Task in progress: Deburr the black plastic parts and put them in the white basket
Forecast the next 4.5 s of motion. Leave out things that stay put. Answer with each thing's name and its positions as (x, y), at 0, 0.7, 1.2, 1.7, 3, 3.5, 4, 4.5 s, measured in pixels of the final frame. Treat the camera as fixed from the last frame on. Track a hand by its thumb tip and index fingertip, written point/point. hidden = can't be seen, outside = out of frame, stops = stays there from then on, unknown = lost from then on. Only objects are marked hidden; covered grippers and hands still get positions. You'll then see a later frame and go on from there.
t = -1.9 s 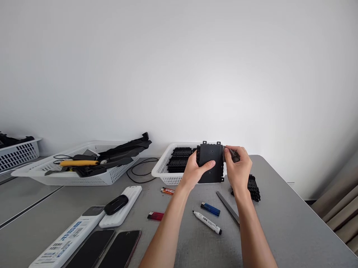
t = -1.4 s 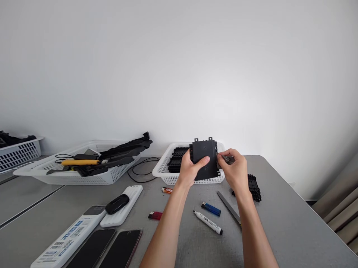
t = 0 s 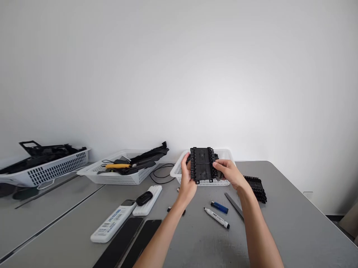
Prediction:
black plastic part: (202, 165) (197, 186) (198, 174) (203, 184) (212, 187) (217, 183) stops
crumpled gray sanding cloth: (219, 171) (219, 195) (216, 231) stops
white marker pen: (216, 217) (216, 217) (216, 217) (210, 213) (229, 188) (234, 186) (234, 187) (237, 190)
left hand: (202, 171)/(190, 152) (187, 184)/(203, 182) (191, 174)/(200, 172) (194, 184)/(206, 185) (204, 187)/(212, 188) (213, 194)/(213, 189) stops
right hand: (212, 162)/(216, 170) (217, 186)/(215, 188) (226, 200)/(221, 201) (216, 215)/(216, 215) (222, 190)/(223, 194) (228, 187)/(228, 188) (239, 187)/(235, 179) (229, 189)/(227, 192)

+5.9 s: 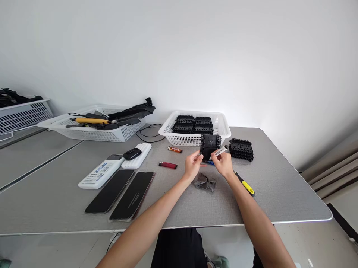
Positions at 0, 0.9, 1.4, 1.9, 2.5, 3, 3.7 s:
black plastic part: (210, 147) (209, 147) (209, 147) (213, 151) (213, 152) (200, 143) (207, 146)
white marker pen: (220, 152) (220, 157) (223, 156) (223, 153) (224, 152) (225, 154) (218, 177)
left hand: (205, 155)/(206, 150) (204, 154)/(204, 150) (205, 155)/(206, 151) (208, 157)/(208, 153) (208, 157)/(209, 153) (196, 151)/(197, 148) (196, 148)/(199, 147)
right hand: (212, 154)/(213, 159) (213, 154)/(212, 155) (215, 152)/(215, 152) (220, 152)/(216, 143) (221, 152)/(219, 141) (224, 163)/(219, 154) (220, 137)/(218, 133)

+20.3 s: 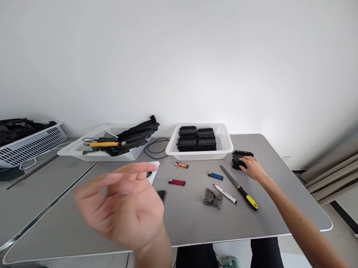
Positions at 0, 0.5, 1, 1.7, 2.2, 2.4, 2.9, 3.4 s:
black plastic part: (242, 156) (253, 150) (215, 141) (206, 139) (206, 138) (208, 139) (212, 138) (212, 136)
blue lighter: (215, 176) (215, 176) (215, 176) (212, 176) (206, 175) (208, 158) (214, 150) (214, 148)
left hand: (134, 184)/(116, 185) (186, 149)/(189, 144) (205, 149)/(206, 142) (196, 142)/(194, 139) (195, 142)/(194, 138) (198, 142)/(197, 138) (202, 143)/(202, 141) (204, 142)/(202, 138)
right hand: (241, 165)/(239, 160) (249, 161)/(245, 157) (214, 154)/(207, 151) (218, 177)/(216, 178) (208, 177)/(209, 181) (208, 161)/(207, 165) (216, 142)/(207, 152) (217, 138)/(210, 152)

